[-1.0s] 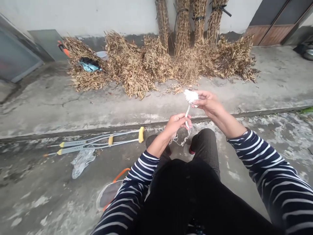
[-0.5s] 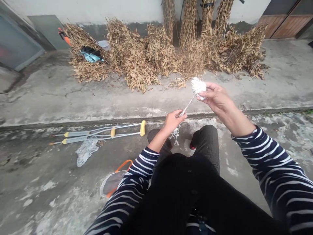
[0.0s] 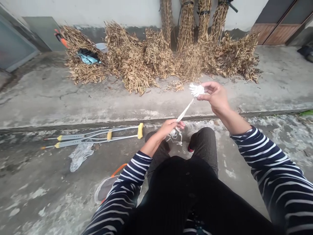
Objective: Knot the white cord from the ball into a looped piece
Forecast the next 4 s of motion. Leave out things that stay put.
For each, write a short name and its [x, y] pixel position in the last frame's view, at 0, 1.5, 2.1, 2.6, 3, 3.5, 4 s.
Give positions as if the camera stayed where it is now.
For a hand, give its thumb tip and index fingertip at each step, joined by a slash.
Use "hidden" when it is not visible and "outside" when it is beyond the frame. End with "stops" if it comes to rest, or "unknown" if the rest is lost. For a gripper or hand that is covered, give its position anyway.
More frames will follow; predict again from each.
wound bundle of white cord: [197, 90] [196, 99] [191, 121] [192, 106] [202, 88] [198, 103] [198, 98]
white cord strand: [179, 119] [184, 124] [180, 106] [185, 118] [190, 115] [183, 118] [185, 121]
left hand: [180, 123]/[183, 125] [185, 123]/[184, 129] [185, 99]/[183, 106] [190, 112]/[190, 106] [193, 114]/[191, 120] [183, 117]/[182, 122] [182, 120]/[183, 120]
right hand: [194, 96]/[201, 88] [195, 102]/[198, 96] [194, 126]/[189, 112] [192, 112]/[193, 102] [198, 95]/[201, 87] [200, 105]/[196, 102] [194, 107]/[198, 96]

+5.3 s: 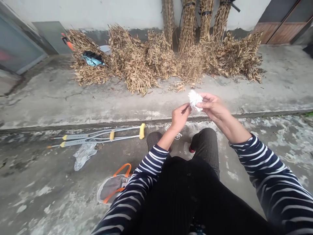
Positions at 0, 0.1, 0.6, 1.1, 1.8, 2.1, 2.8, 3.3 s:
wound bundle of white cord: [196, 100] [197, 99] [199, 93] [197, 98] [193, 110] [200, 110] [201, 92] [194, 106]
white cord strand: [188, 110] [189, 109] [190, 118] [184, 120] [180, 125] [189, 119] [189, 118] [192, 124]
left hand: [190, 108]/[192, 108] [189, 110]/[192, 111] [193, 117]/[194, 118] [187, 111]/[189, 118] [190, 106]/[190, 109] [192, 115]/[192, 117] [193, 115]/[191, 121] [195, 126]/[194, 131]
right hand: [194, 106]/[196, 97] [195, 104]/[197, 96] [196, 99]/[201, 89] [194, 106]/[198, 94] [194, 118]/[195, 105] [203, 117]/[202, 102] [200, 100]/[203, 88] [199, 108]/[192, 106]

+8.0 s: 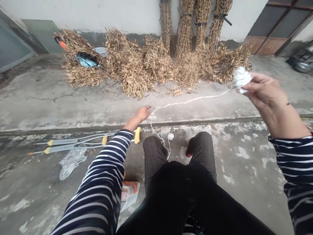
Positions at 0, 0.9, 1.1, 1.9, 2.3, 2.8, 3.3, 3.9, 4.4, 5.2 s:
wound bundle of white cord: [241, 78] [195, 110] [189, 121] [191, 122] [189, 127] [200, 116] [200, 120] [201, 122] [198, 120] [199, 117]
white cord strand: [169, 106] [182, 129] [178, 110] [181, 136] [175, 123] [187, 125] [190, 123] [189, 130] [185, 129] [189, 129]
right hand: [236, 88]/[239, 76] [198, 113]/[195, 109] [193, 123]/[188, 120] [194, 126]/[190, 120] [194, 130]/[189, 124] [199, 120]/[198, 115] [201, 123]/[198, 118] [202, 126]/[198, 117] [200, 123]/[198, 114] [199, 123]/[200, 113]

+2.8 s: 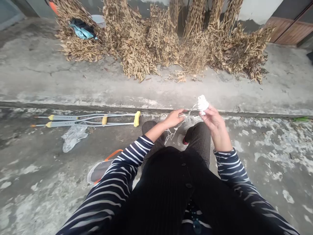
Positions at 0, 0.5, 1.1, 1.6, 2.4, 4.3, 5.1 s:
wound bundle of white cord: [202, 104] [203, 108] [203, 110] [200, 108] [202, 105] hidden [214, 55]
white cord strand: [187, 113] [191, 111] [189, 118] [185, 116] [190, 116] hidden [196, 93]
left hand: [187, 119]/[188, 114] [195, 110]/[195, 112] [197, 114]/[193, 118] [189, 119]/[187, 118] [197, 116]/[194, 112] unknown
right hand: [201, 109]/[201, 103] [203, 112]/[200, 107] [203, 115]/[200, 105] [201, 112]/[201, 102] [201, 111]/[203, 101] unknown

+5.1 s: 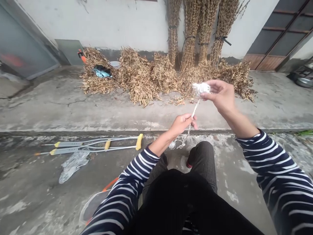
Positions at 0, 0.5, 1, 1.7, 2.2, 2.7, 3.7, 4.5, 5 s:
wound bundle of white cord: [202, 89] [191, 117] [194, 116] [222, 88] [230, 73] [250, 31] [194, 125] [208, 116] [207, 111]
white cord strand: [192, 116] [178, 119] [182, 126] [184, 123] [180, 120] [184, 112] [181, 108] [183, 133] [182, 118]
left hand: [196, 116]/[195, 120] [187, 111]/[185, 118] [188, 122]/[186, 125] [181, 126]/[181, 130] [171, 127]/[169, 131] [179, 113]/[181, 111] [187, 106]/[186, 111] [184, 135]/[183, 139] [178, 122]/[177, 126]
right hand: [198, 95]/[202, 87] [192, 118]/[187, 117] [194, 122]/[194, 111] [219, 96]/[222, 88] unknown

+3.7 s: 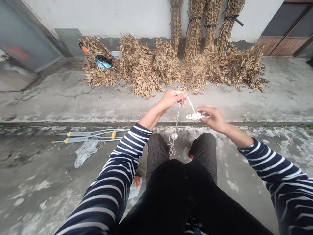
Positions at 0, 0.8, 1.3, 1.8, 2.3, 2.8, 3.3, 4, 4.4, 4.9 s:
wound bundle of white cord: [196, 116] [211, 106] [211, 101] [210, 95] [210, 89] [195, 119] [209, 104] [202, 130] [206, 120] [196, 119]
white cord strand: [183, 98] [184, 124] [184, 109] [184, 118] [194, 115] [189, 100] [194, 123] [186, 94] [187, 127] [188, 129]
left hand: [188, 95]/[187, 101] [185, 126]/[184, 130] [179, 113]/[178, 117] [187, 110]/[191, 107] [199, 117]/[195, 124] [190, 99]/[188, 106] [197, 127]/[194, 132] [188, 93]/[185, 100] [189, 125]/[187, 129] [191, 129]/[189, 134]
right hand: [200, 118]/[195, 113] [209, 112]/[211, 106] unknown

